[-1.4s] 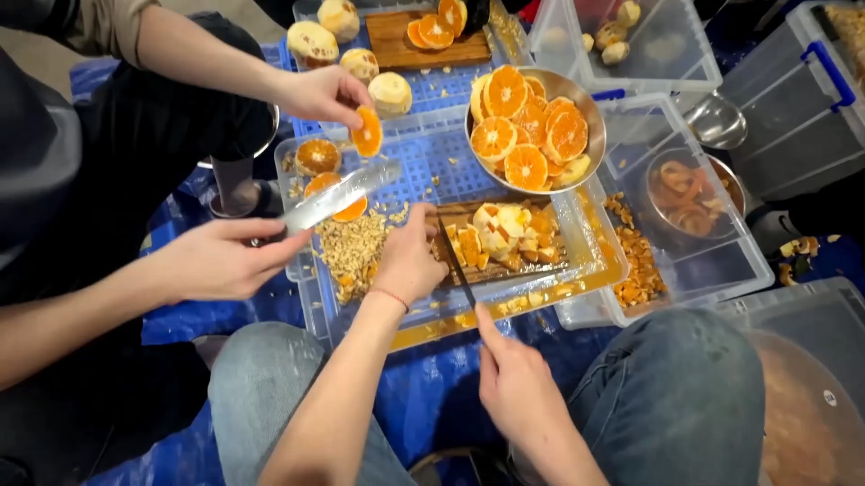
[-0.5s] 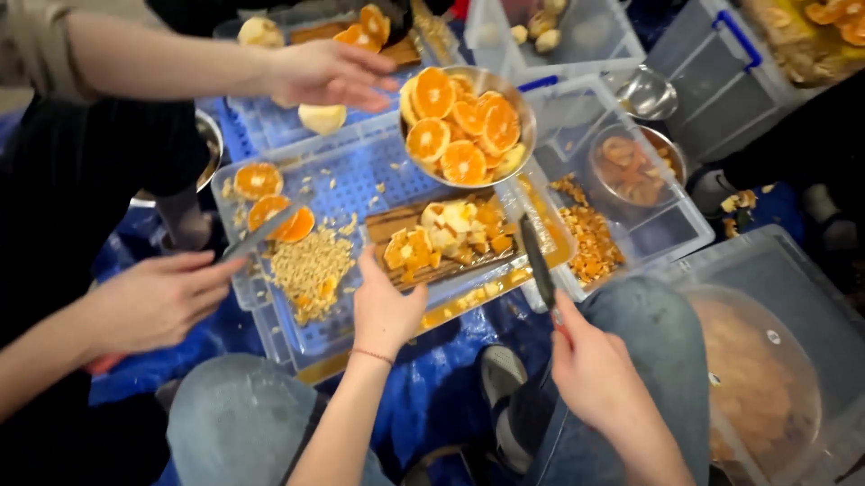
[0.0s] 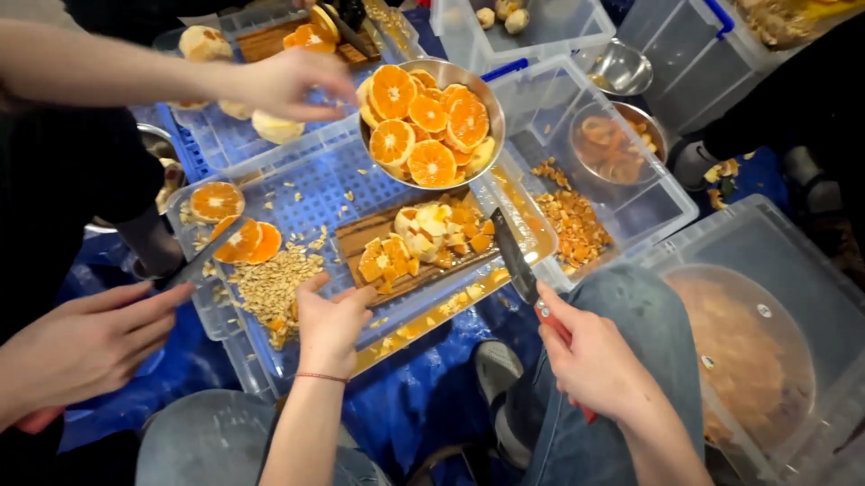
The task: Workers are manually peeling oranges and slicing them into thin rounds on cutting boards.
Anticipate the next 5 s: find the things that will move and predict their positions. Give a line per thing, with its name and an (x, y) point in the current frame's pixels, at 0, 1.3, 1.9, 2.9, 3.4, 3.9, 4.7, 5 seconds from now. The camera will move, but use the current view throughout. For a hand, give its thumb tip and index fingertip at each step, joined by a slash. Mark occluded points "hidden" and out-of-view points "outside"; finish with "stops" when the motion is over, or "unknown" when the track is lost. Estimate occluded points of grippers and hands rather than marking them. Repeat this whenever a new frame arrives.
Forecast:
red-handled knife: (524, 281) (712, 251) (707, 262) (718, 234) (708, 240) (703, 229) (697, 239) (693, 249)
wooden cutting board: (416, 246) (543, 174) (545, 177) (388, 246) (403, 249) (409, 254) stops
pile of chopped orange pieces: (424, 240) (575, 165) hidden hidden hidden hidden hidden hidden
left hand: (367, 293)/(328, 276) (535, 182)/(490, 162) (520, 210)/(469, 166) (330, 298)/(275, 258) (361, 311)/(304, 258) (380, 132)/(347, 88) (384, 128)/(369, 60) (388, 129)/(397, 66)
right hand: (550, 333)/(534, 294) (671, 309)/(718, 265) (707, 301)/(712, 263) (702, 282)/(736, 234) (686, 282)/(714, 229) (668, 293)/(723, 236) (660, 303)/(712, 245) (651, 313)/(707, 254)

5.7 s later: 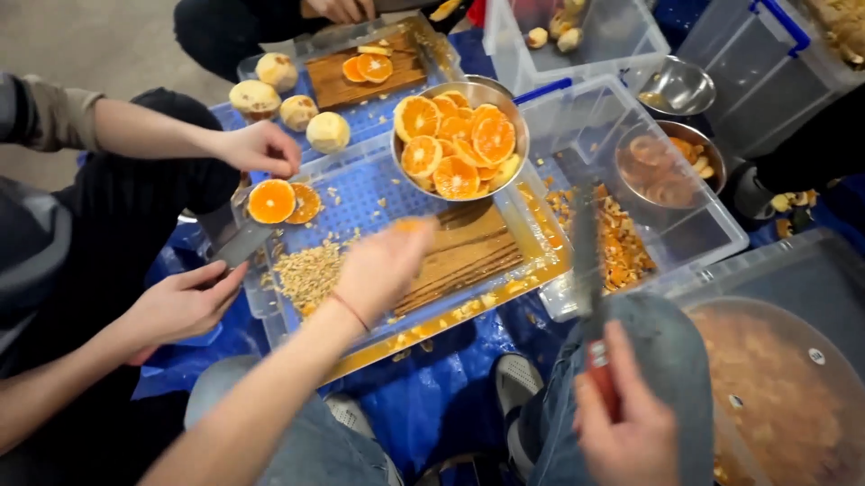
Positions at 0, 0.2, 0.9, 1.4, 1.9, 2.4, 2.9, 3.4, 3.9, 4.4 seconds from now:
red-handled knife: (592, 313) (495, 346) (446, 309) (440, 334) (440, 334) (426, 317) (446, 318) (467, 319) (448, 317) (452, 320)
round orange slice: (409, 227) (415, 269) (421, 273) (417, 276) (410, 272) (421, 273) (408, 244) (403, 256) (413, 256) (415, 258)
left hand: (416, 251)/(429, 222) (420, 307)/(404, 243) (421, 301)/(400, 227) (405, 301)/(392, 232) (405, 295)/(387, 229) (400, 295)/(390, 233) (416, 271)/(383, 220) (409, 282)/(392, 214) (413, 282)/(398, 215) (418, 280)/(395, 221)
right hand: (579, 393)/(611, 329) (513, 424)/(513, 367) (460, 373)/(456, 324) (460, 408)/(452, 355) (461, 408)/(455, 359) (442, 384)/(438, 334) (464, 380)/(458, 330) (483, 386)/(477, 338) (463, 385)/(457, 338) (471, 392)/(462, 344)

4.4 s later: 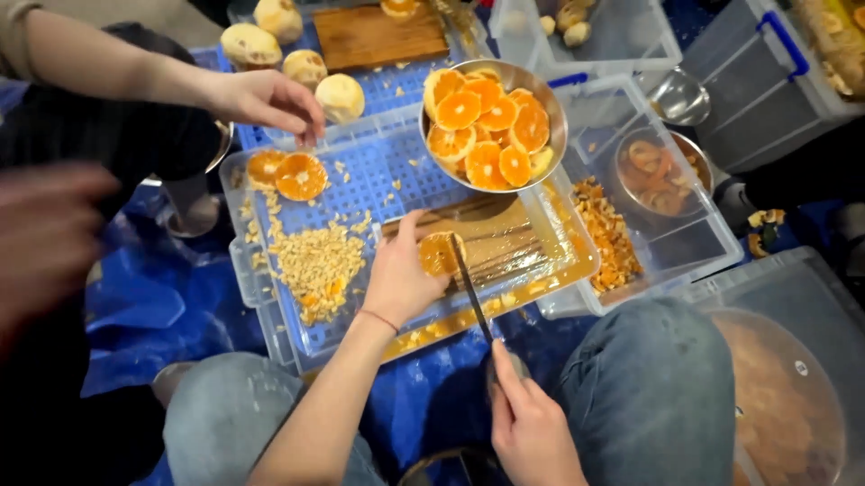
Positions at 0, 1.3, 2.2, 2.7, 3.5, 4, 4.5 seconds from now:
red-handled knife: (482, 321) (454, 302) (462, 296) (458, 303) (452, 312) (439, 294) (443, 318)
round orange slice: (441, 254) (449, 257) (479, 245) stops
pale orange end piece: hidden hidden hidden hidden (410, 255) (383, 265) (381, 271)
left hand: (444, 277)/(425, 214) (424, 277)/(426, 219) (421, 232)/(430, 186) (444, 110)/(436, 72) (411, 271)/(399, 218) (413, 277)/(399, 224) (400, 273)/(398, 223)
right hand: (499, 396)/(494, 347) (468, 369)/(465, 322) (480, 360)/(478, 314) (471, 365)/(470, 321) (472, 390)/(465, 338) (454, 363)/(448, 315) (461, 394)/(457, 342)

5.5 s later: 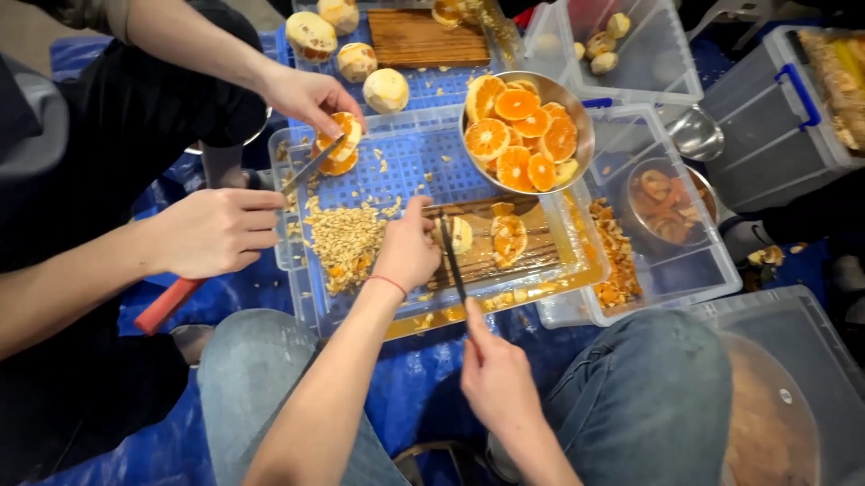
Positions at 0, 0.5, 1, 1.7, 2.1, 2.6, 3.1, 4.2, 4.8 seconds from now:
red-handled knife: (458, 283) hidden hidden (511, 312) (487, 301) (479, 277) (477, 294) (488, 284) (462, 303)
pale orange end piece: (456, 235) (549, 214) (549, 214) (492, 244) (488, 244) (480, 243) (476, 245) (461, 243) (490, 240)
left hand: (423, 247)/(430, 204) (370, 224)/(364, 198) (422, 237)/(415, 211) (469, 257)/(474, 200) (460, 258)/(461, 206) (455, 258)/(457, 207) (448, 255)/(447, 206) (459, 259)/(462, 202) (435, 199)/(395, 150)

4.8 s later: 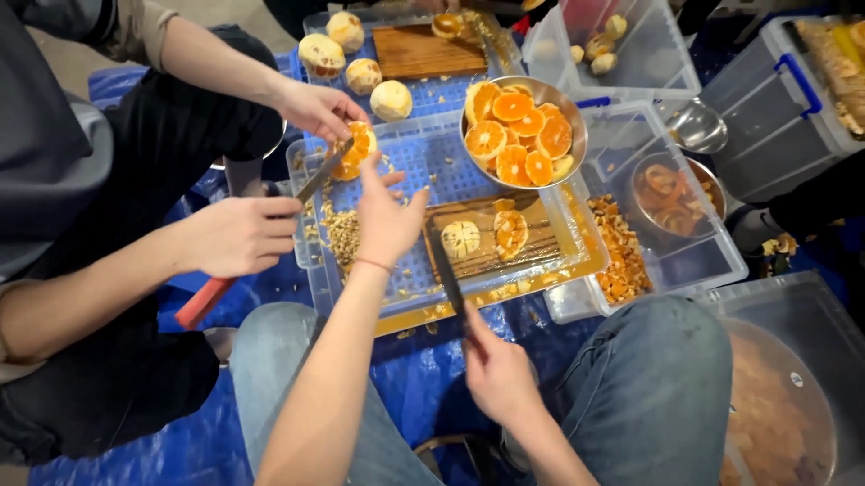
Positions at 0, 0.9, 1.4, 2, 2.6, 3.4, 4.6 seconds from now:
red-handled knife: (454, 292) (484, 283) (488, 293) (482, 288) (472, 265) (483, 291) (470, 291)
round orange slice: hidden (481, 134) (463, 138) (447, 239) (447, 236) (452, 241) (452, 247)
left hand: (421, 196)/(381, 155) (483, 156)/(467, 119) (458, 136)/(437, 104) (445, 263)/(441, 210) (449, 258)/(438, 207) (454, 257)/(445, 201) (441, 266)/(438, 208)
right hand: (474, 349)/(470, 301) (503, 348)/(501, 301) (498, 350)/(497, 306) (494, 355)/(496, 312) (486, 317)/(481, 278) (501, 355)/(497, 310) (486, 355)/(484, 310)

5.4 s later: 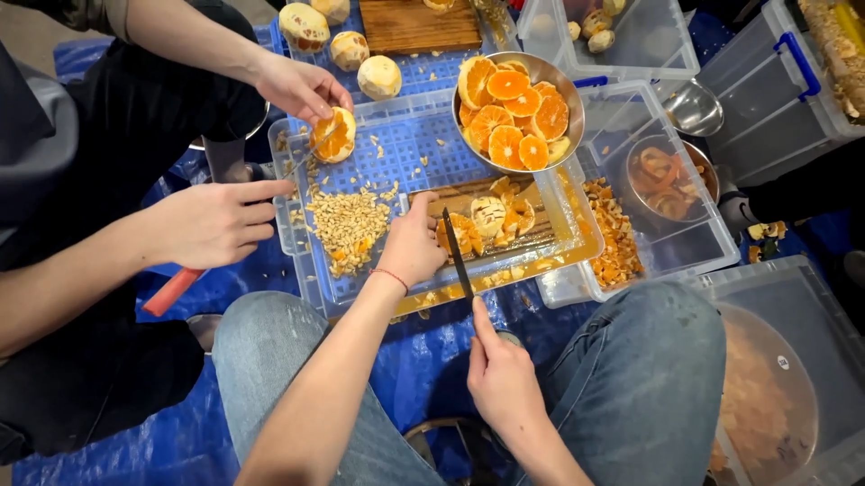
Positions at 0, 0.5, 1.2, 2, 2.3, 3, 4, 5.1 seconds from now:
red-handled knife: (465, 281) (461, 270) (523, 286) (484, 275) (474, 252) (476, 294) (457, 254) (457, 259)
left hand: (440, 249)/(437, 198) (438, 246)/(438, 196) (465, 245)/(475, 193) (453, 252)/(446, 191) (458, 248)/(441, 187) (409, 195)/(392, 166) (441, 250)/(427, 194) (436, 243)/(428, 196)
right hand: (476, 348)/(477, 303) (473, 336)/(474, 292) (527, 352)/(536, 304) (498, 339)/(496, 295) (491, 308)/(485, 265) (493, 373)/(486, 326) (473, 311)/(468, 269) (471, 321)/(469, 278)

